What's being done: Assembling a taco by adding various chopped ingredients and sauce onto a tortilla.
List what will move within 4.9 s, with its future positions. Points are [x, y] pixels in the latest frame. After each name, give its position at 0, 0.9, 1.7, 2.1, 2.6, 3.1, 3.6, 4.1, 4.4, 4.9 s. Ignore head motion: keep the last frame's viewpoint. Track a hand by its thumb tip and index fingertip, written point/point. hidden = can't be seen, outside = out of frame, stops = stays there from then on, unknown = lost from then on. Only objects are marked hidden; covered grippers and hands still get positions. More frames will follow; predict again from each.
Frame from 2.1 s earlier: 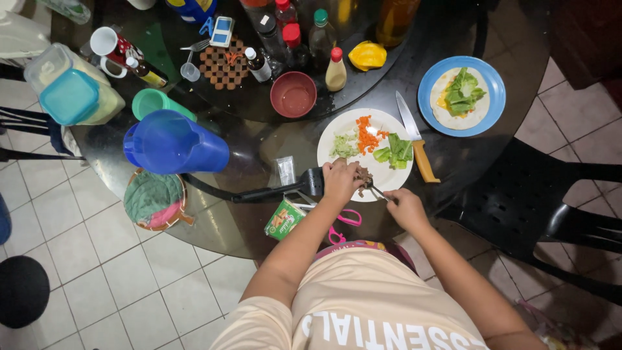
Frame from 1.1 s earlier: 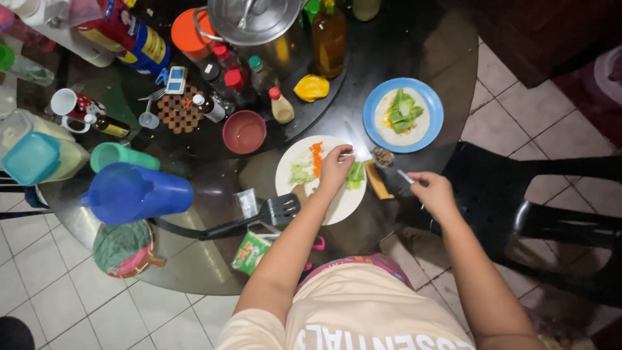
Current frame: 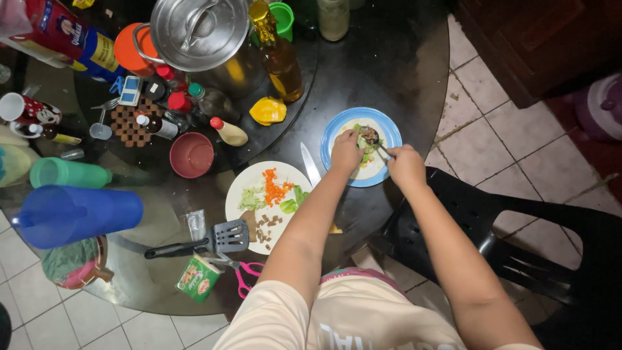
metal spoon: [379, 146] [381, 141] [381, 149] [375, 153] [378, 153] [379, 157] [360, 170] [292, 231] [273, 236] [266, 254]
chopped brown meat: [368, 135] [371, 130] [370, 138] [365, 144] [367, 141] [367, 141] [367, 141] [367, 141] [367, 141] [270, 240]
left hand: [364, 151]/[358, 131] [360, 140]/[360, 128] [349, 151]/[346, 136] [360, 161]/[353, 146] [357, 158]/[354, 148] [352, 151]/[350, 150] [324, 160]/[324, 152] [256, 230]/[253, 227] [250, 246]/[246, 237] [251, 255]/[244, 240]
right hand: [392, 158]/[388, 150] [392, 155]/[388, 147] [396, 167]/[391, 159] [392, 172]/[386, 163] [394, 178]/[390, 166] [392, 179]/[390, 171] [380, 190]/[376, 179] [314, 243]/[308, 235] [293, 246]/[286, 240] [284, 264]/[281, 258]

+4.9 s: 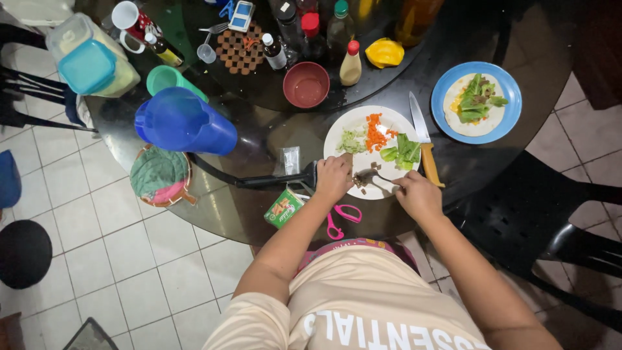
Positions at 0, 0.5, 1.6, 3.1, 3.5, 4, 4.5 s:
metal spoon: [379, 178] [378, 183] [401, 167] [395, 178] [410, 167] [487, 136] [514, 105]
chopped brown meat: [363, 179] [366, 179] [378, 171] [385, 168] [396, 156] [468, 124] [493, 99]
left hand: [352, 184]/[350, 168] [349, 179]/[348, 172] [366, 178]/[369, 163] [382, 160]/[384, 152] [379, 143]/[380, 138] [434, 119]/[435, 112] [463, 107]/[466, 95]
right hand: [398, 189]/[394, 184] [400, 194]/[396, 188] [425, 186]/[423, 178] [407, 192]/[407, 184] [427, 184]/[425, 176] [503, 154]/[500, 146] [528, 120]/[527, 115]

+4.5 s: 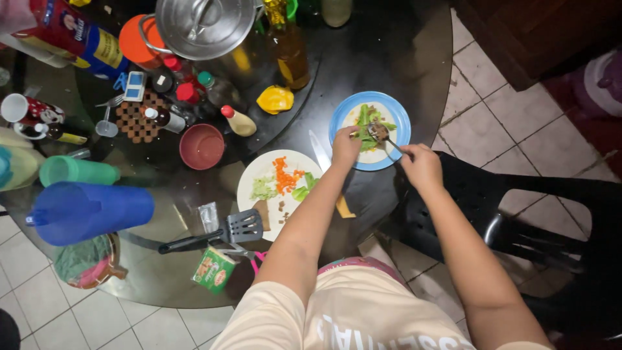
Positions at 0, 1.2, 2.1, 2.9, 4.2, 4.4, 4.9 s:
metal spoon: [389, 141] [383, 127] [396, 146] [406, 126] [399, 132] [400, 133] [390, 139]
left hand: [356, 139]/[357, 127] [364, 133]/[359, 125] [358, 136]/[357, 124] [377, 138]/[375, 131] [368, 133]/[373, 119] [359, 125]/[362, 119] [355, 129]/[354, 125]
right hand: [404, 155]/[403, 148] [397, 148]/[393, 138] [405, 165]/[403, 155] [415, 148]/[413, 136] [413, 153]/[408, 144] [411, 159]/[409, 146] [402, 165]/[400, 150]

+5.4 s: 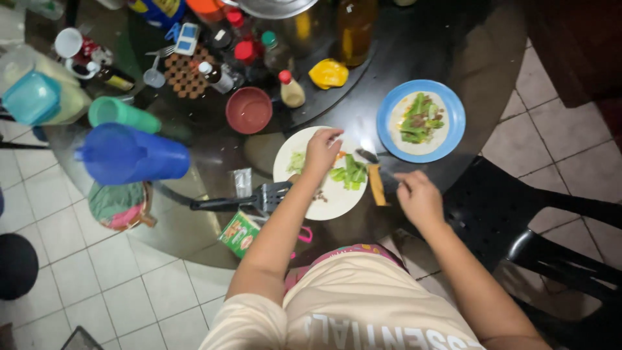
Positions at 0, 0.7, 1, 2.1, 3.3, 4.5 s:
metal spoon: [378, 164] [317, 203] [329, 209] [323, 215] [325, 204] [434, 154]
chopped brown meat: [421, 121] [421, 121] [323, 196] [324, 195] [322, 188] [421, 139]
left hand: [340, 142]/[341, 131] [295, 190]/[299, 180] [308, 201]/[315, 195] [316, 198]/[315, 186] [306, 184]/[311, 174] [390, 138]/[393, 127]
right hand: [402, 185]/[398, 177] [338, 215]/[334, 208] [348, 230]/[344, 220] [336, 230]/[334, 220] [338, 219]/[335, 210] [449, 173]/[449, 162]

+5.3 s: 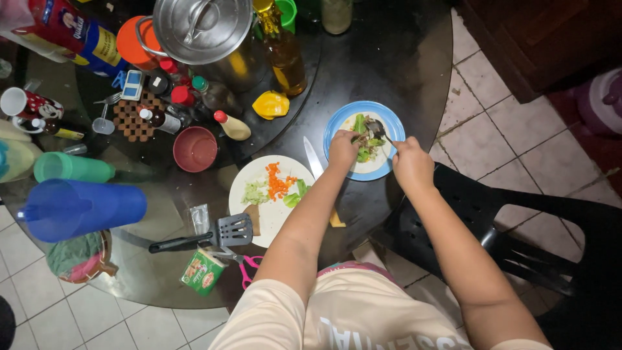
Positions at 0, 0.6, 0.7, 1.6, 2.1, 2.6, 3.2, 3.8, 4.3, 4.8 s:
metal spoon: [385, 136] [384, 133] [385, 134] [396, 158] [393, 159] [387, 124] [380, 144] [379, 154] [380, 157] [405, 149]
chopped brown meat: [373, 131] [372, 144] [372, 144] [375, 146] [370, 147] stops
left hand: [358, 145]/[357, 134] [361, 139]/[360, 136] [362, 138]/[361, 134] [367, 151]/[367, 148] [355, 150]/[352, 146] [352, 156]/[347, 144] [356, 157]/[352, 147] [349, 156]/[350, 147] [350, 154]/[351, 149] [345, 149]/[348, 142]
right hand: [396, 155]/[394, 144] [400, 155]/[398, 145] [401, 155]/[399, 148] [412, 176]/[410, 170] [408, 177]/[406, 170] [399, 144]/[397, 135] [393, 159]/[392, 152] [394, 171]/[393, 165] [392, 173]/[393, 167] [423, 167]/[421, 160]

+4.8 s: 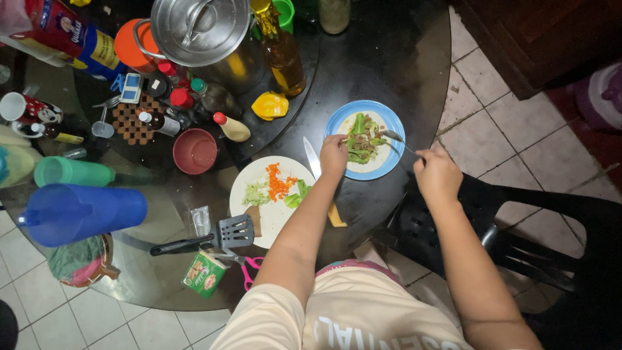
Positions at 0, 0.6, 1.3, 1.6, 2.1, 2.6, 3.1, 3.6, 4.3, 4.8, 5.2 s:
metal spoon: [402, 143] [389, 148] [388, 152] [343, 179] [299, 223] [284, 233] [273, 233] [263, 234] [257, 230] stops
small squeeze bottle of creamy sauce with red cap: [233, 128] [233, 128] [233, 128] [233, 128] [233, 128] [233, 128] [233, 128] [233, 128] [233, 128] [221, 116] [226, 134]
left hand: [343, 145]/[346, 138] [366, 144]/[366, 133] [332, 139]/[329, 132] [299, 166]/[301, 164] [260, 222]/[260, 216] [261, 229]/[262, 221] [251, 235]/[250, 229] [243, 234]/[245, 233] [198, 159]/[199, 147] [210, 128]/[196, 111] [212, 150]/[200, 127]
right hand: [421, 160]/[419, 153] [402, 166]/[402, 159] [409, 169]/[408, 162] [367, 199]/[362, 194] [319, 239]/[314, 234] [298, 250]/[297, 248] [285, 253]/[291, 250] [278, 253]/[283, 248] [191, 152]/[187, 139] [185, 126]/[180, 113] [192, 149]/[185, 141]

